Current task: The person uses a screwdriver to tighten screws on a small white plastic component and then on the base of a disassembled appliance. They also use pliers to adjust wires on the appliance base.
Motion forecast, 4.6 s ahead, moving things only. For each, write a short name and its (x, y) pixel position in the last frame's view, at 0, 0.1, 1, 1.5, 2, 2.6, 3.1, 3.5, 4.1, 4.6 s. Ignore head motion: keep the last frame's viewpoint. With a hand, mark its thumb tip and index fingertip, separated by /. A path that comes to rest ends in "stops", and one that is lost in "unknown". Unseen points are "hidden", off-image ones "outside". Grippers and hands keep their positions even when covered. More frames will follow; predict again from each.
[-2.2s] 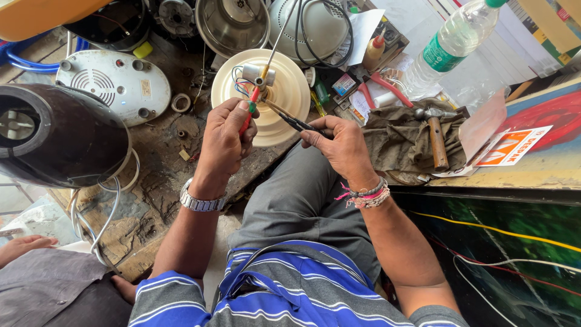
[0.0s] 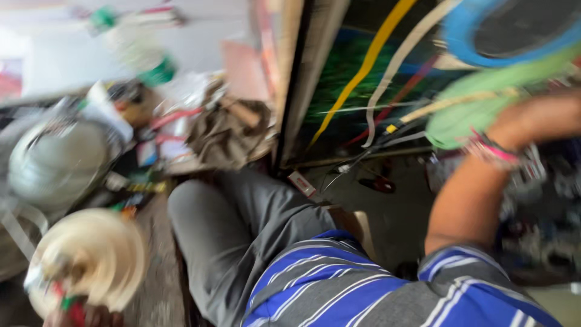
red-handled long screwdriver: (56, 285) (42, 264) (50, 261) (57, 271) (99, 272) (130, 261) (132, 260) (135, 299) outside outside
round cream fan motor housing: (88, 263) (88, 263) (88, 263) (88, 263) (136, 269) (158, 261) (165, 257) (155, 232) outside outside
left hand: (54, 279)/(75, 270) (63, 261)/(83, 252) (67, 304)/(88, 293) (72, 313)/(93, 300) (109, 319)/(130, 309) (136, 305)/(158, 296) (136, 304)/(157, 294) outside outside outside
right hand: outside outside (357, 151)/(361, 151) (329, 181)/(336, 179) (186, 206)/(155, 252) (181, 204)/(150, 235) (184, 208)/(158, 231) (185, 198)/(159, 204) outside outside

